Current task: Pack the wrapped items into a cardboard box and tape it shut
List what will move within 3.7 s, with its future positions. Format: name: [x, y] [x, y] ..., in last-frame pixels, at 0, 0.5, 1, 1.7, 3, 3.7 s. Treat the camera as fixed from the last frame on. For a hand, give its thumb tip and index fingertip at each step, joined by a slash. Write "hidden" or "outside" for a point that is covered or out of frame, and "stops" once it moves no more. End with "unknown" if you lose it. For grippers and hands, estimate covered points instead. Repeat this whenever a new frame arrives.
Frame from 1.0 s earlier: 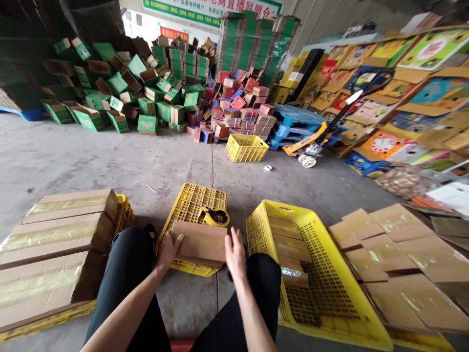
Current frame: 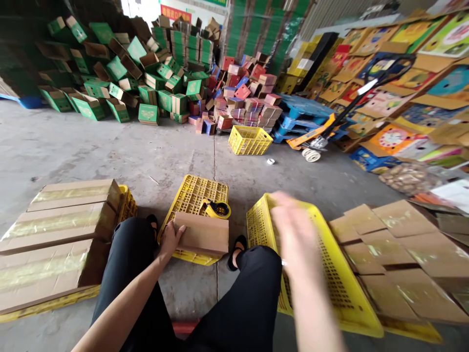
left hand: [182, 225]/[177, 221] [177, 224]/[177, 223] [187, 230]/[184, 218] [196, 237]/[192, 221] [196, 237]/[192, 221] [199, 241]/[195, 222]

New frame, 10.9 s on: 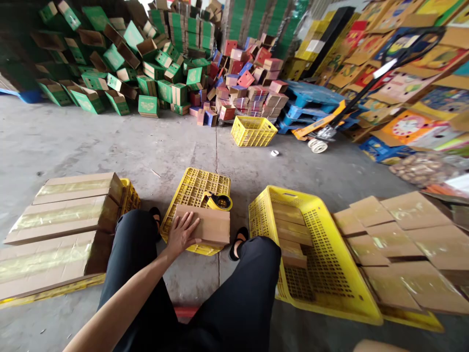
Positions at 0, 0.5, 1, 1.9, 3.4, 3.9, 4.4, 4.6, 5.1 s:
small brown cardboard box: [202, 227] [203, 227] [203, 226] [201, 225] [204, 224] [203, 225] [195, 219] [207, 219] [213, 221]
left hand: [200, 237]/[199, 219] [201, 237]/[199, 219] [200, 237]/[200, 220] [207, 232]/[213, 222] [184, 223]/[183, 212] [182, 219]/[178, 213] [206, 226]/[205, 202] [223, 236]/[224, 211] [234, 241]/[228, 218]

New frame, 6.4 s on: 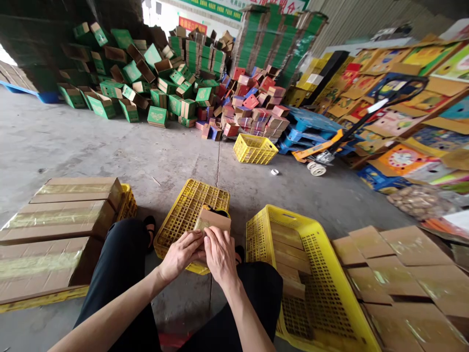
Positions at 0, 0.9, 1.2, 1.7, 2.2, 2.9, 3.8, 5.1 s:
left hand: [203, 254]/[209, 238] [202, 253]/[206, 243] [200, 254]/[205, 239] [204, 246]/[213, 228] [208, 246]/[212, 230] [206, 255]/[212, 237] [207, 241]/[215, 226] [218, 257]/[215, 229]
right hand: [208, 237]/[203, 230] [199, 225]/[197, 217] [203, 240]/[198, 228] [209, 244]/[201, 241] [216, 254]/[217, 239] [216, 255]/[217, 240] [219, 244]/[222, 226] [221, 238]/[228, 223]

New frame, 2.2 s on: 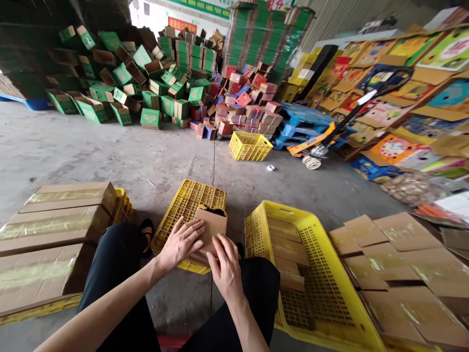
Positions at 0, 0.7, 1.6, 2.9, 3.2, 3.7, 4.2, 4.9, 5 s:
small brown cardboard box: [207, 236] [208, 237] [207, 237] [209, 237] [209, 236] [207, 241] [187, 242] [196, 244] [197, 244]
left hand: [203, 244]/[207, 228] [202, 253]/[206, 234] [202, 239]/[209, 224] [213, 254]/[210, 226] [212, 245]/[206, 220] [188, 238]/[194, 225] [206, 274]/[200, 234] [220, 270]/[220, 251] [222, 271]/[220, 252]
right hand: [211, 251]/[212, 236] [211, 252]/[212, 237] [214, 241]/[217, 223] [217, 235]/[223, 220] [217, 236]/[223, 221] [221, 238]/[224, 225] [224, 248]/[224, 236] [226, 251]/[226, 241] [228, 249]/[227, 242]

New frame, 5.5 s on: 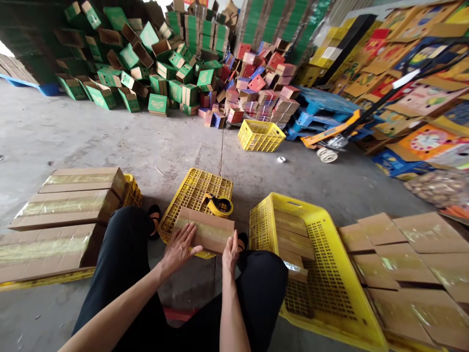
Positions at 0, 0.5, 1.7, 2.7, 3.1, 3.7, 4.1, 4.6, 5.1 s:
small brown cardboard box: [204, 232] [203, 231] [206, 233] [204, 233] [204, 231] [200, 223] stops
left hand: [200, 247]/[198, 226] [191, 241]/[184, 221] [183, 230]/[183, 216] [186, 230]/[183, 216] [191, 228]/[186, 215] [190, 225]/[185, 211] [202, 235]/[191, 215] [209, 245]/[209, 229] [185, 233]/[178, 215]
right hand: [232, 237]/[234, 229] [214, 239]/[221, 230] [182, 232]/[181, 217] [228, 237]/[230, 230] [231, 233]/[231, 225] [215, 229]/[224, 222] [206, 231]/[221, 222] stops

